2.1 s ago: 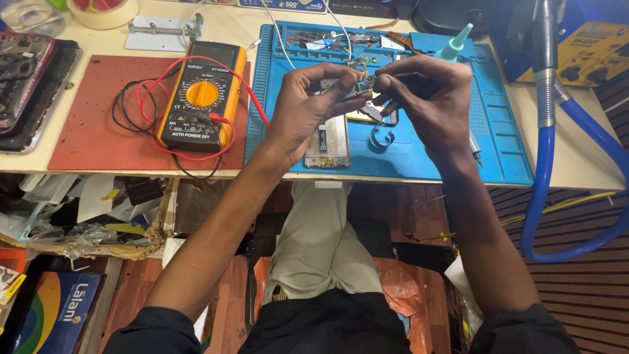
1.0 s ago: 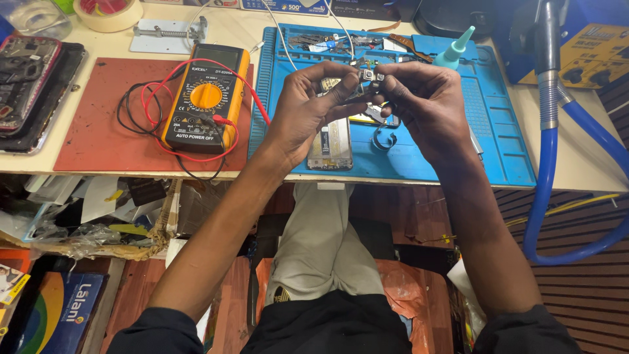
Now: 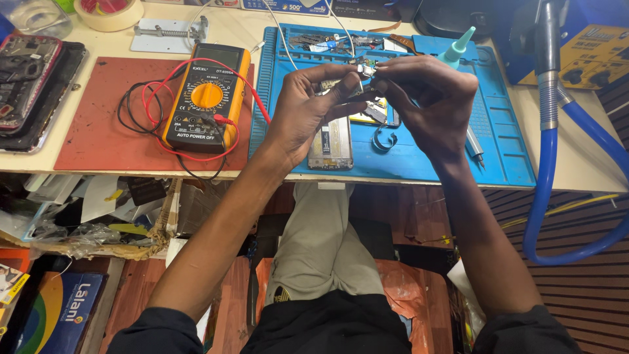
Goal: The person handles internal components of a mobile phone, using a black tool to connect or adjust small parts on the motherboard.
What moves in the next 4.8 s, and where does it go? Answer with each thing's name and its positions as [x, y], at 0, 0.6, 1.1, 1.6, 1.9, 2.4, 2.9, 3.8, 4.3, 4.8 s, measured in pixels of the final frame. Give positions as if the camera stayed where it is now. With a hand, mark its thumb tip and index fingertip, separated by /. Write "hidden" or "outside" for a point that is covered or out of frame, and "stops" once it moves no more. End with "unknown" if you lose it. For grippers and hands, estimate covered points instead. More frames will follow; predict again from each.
phone motherboard: [354, 83] [355, 81] [354, 85] [343, 79] [347, 78] [349, 82] [368, 71] [342, 85] [343, 99] [353, 94]
left hand: [353, 80]/[361, 78] [355, 79]/[362, 81] [357, 83]/[363, 82] [335, 98]/[347, 53] [315, 61]/[350, 53] [331, 83]/[357, 51] [348, 86]/[352, 50] [309, 49]/[351, 63] [318, 57]/[361, 81] [319, 55]/[356, 80]
right hand: [379, 85]/[383, 70] [376, 84]/[387, 51] [379, 85]/[382, 64] [391, 89]/[389, 78] [382, 107]/[379, 97] [376, 91]/[374, 76] [394, 77]/[387, 72] [345, 116]/[349, 101] [375, 83]/[372, 69] [380, 89]/[371, 71]

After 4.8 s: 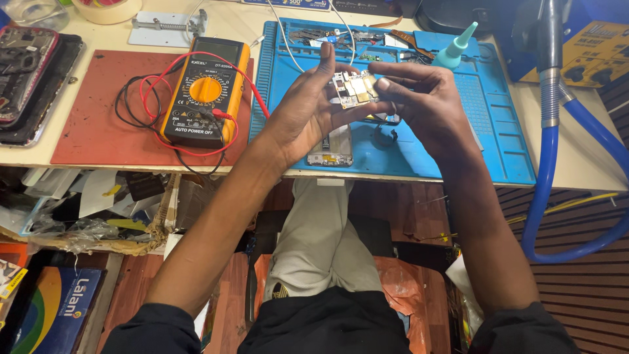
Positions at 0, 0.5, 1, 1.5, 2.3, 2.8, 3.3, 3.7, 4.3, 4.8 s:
phone motherboard: [356, 88] [369, 77] [366, 77] [363, 78] [380, 81] [377, 95] hidden hidden hidden [385, 97]
silver phone frame: [333, 134] [333, 134] [333, 134] [333, 134] [337, 123] [332, 109] [359, 103] [361, 114] [361, 119] [340, 118]
left hand: [321, 48]/[359, 75] [341, 65]/[364, 61] [340, 68]/[362, 58] [338, 66]/[360, 57] [358, 139]/[297, 64] [342, 136]/[302, 51] [370, 132]/[344, 34] [385, 138]/[361, 58] [375, 106]/[373, 55] [341, 82]/[344, 65]
right hand: [383, 84]/[374, 65] [398, 71]/[395, 50] [396, 73]/[392, 54] [386, 80]/[387, 56] [393, 84]/[394, 63] [398, 92]/[390, 78] [394, 73]/[392, 55] [380, 76]/[396, 56] [395, 71]/[396, 61] [449, 43]/[450, 42]

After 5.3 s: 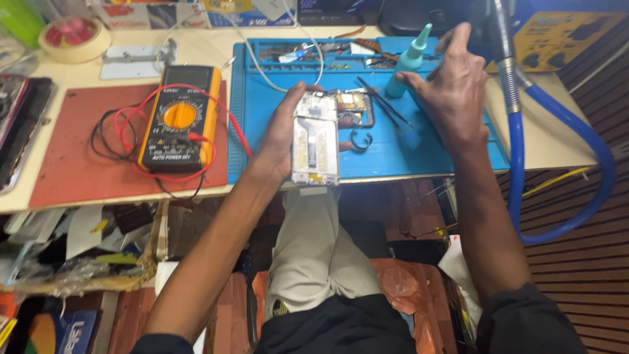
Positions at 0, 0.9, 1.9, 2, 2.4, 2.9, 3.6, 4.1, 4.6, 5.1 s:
silver phone frame: [316, 139] [322, 138] [320, 142] [322, 142] [329, 141] [326, 139] [321, 139] [321, 137] [317, 136] [313, 137]
teal squeeze bottle: [408, 65] [402, 60] [386, 73] [386, 74] [397, 72] [392, 74] [373, 82] [371, 83] [397, 53] [403, 54]
left hand: [301, 83]/[323, 90] [305, 77]/[333, 87] [291, 71]/[337, 92] [287, 70]/[340, 92] [284, 69]/[340, 91] [293, 67]/[346, 90] [301, 76]/[334, 89] [301, 76]/[333, 90] [312, 81]/[335, 90] [321, 90]/[338, 91]
right hand: [399, 73]/[442, 46] [387, 66]/[409, 45] [371, 83]/[393, 52] [371, 85]/[392, 52] [374, 86]/[397, 54] [376, 93]/[379, 53] [365, 100]/[361, 66] [364, 100]/[358, 68] [396, 56]/[395, 33] [392, 60]/[403, 35]

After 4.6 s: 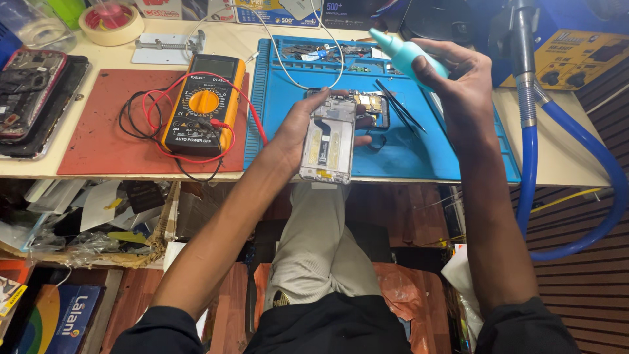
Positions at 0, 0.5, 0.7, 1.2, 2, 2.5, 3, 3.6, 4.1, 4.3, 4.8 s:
silver phone frame: [329, 138] [326, 138] [327, 138] [329, 141] [333, 145] [344, 126] [360, 97] [371, 113] [356, 72] [358, 79] [332, 67]
teal squeeze bottle: [413, 59] [417, 62] [414, 70] [433, 74] [421, 65] stops
black tweezers: [399, 106] [399, 106] [399, 106] [399, 106] [392, 100] [392, 83] [384, 72] [395, 69] [394, 61] [371, 75] [384, 67]
left hand: [326, 85]/[348, 95] [335, 94]/[351, 96] [340, 100]/[349, 94] [334, 103]/[347, 93] [329, 88]/[343, 94] [308, 83]/[329, 69] [312, 77]/[334, 54] [334, 111]/[347, 98] [333, 97]/[346, 75] [337, 107]/[348, 82] [333, 107]/[332, 72]
right hand: [410, 64]/[410, 42] [406, 68]/[417, 45] [403, 77]/[418, 56] [412, 85]/[436, 61] [393, 105]/[403, 102] [395, 89]/[402, 89] [394, 84]/[396, 76] [415, 74]/[411, 62] [418, 50]/[405, 54] [389, 69]/[385, 61] [386, 76]/[405, 57]

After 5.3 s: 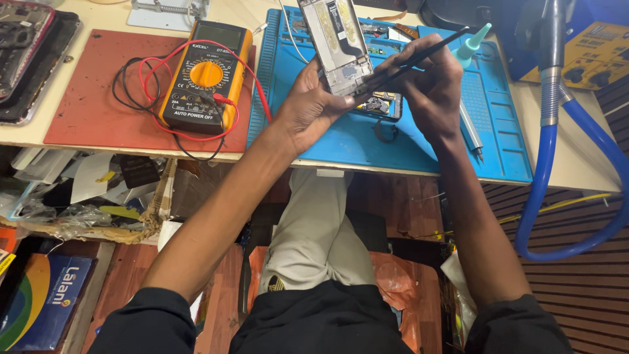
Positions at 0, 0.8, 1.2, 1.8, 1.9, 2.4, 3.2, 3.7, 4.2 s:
silver phone frame: [336, 42] [345, 46] [345, 48] [339, 50] [341, 52] [338, 47] [323, 44] stops
black tweezers: [411, 61] [408, 66] [405, 67] [420, 57] [433, 46] [424, 44] [427, 58] [424, 62] [422, 61]
left hand: [350, 103]/[347, 53] [356, 108]/[351, 51] [355, 112]/[342, 40] [342, 85]/[333, 37] [342, 85]/[338, 41] [350, 90]/[334, 41] [348, 96]/[333, 29] [349, 98]/[337, 36] [344, 95]/[341, 34]
right hand: [394, 74]/[405, 56] [390, 78]/[403, 64] [388, 78]/[401, 64] [406, 63]/[419, 47] [416, 56]/[428, 41] [408, 58]/[421, 31] [397, 66]/[421, 57] [394, 67]/[417, 60] [396, 71]/[416, 61]

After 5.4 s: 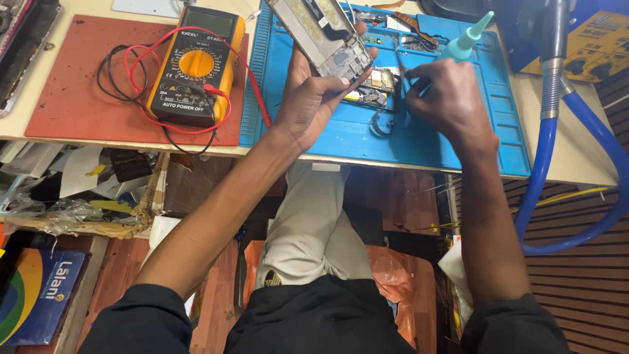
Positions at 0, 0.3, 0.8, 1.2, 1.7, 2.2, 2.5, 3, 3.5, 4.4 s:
silver phone frame: [319, 33] [323, 35] [324, 35] [327, 43] [322, 38] [309, 36] [306, 39] [310, 39] [322, 34] [361, 116]
left hand: [342, 87]/[335, 18] [343, 88]/[336, 22] [345, 82]/[339, 25] [335, 45]/[346, 22] [340, 86]/[338, 23] [329, 85]/[319, 15] [328, 74]/[318, 15] [330, 57]/[325, 20] [301, 31]/[338, 10] [351, 49]/[399, 75]
right hand: [411, 89]/[406, 74] [408, 70]/[410, 59] [365, 89]/[360, 80] [372, 82]/[365, 76] [391, 63]/[390, 57] [385, 78]/[386, 69] [385, 77]/[386, 68] [380, 78]/[386, 69] [386, 64]/[378, 44] [397, 63]/[389, 49]

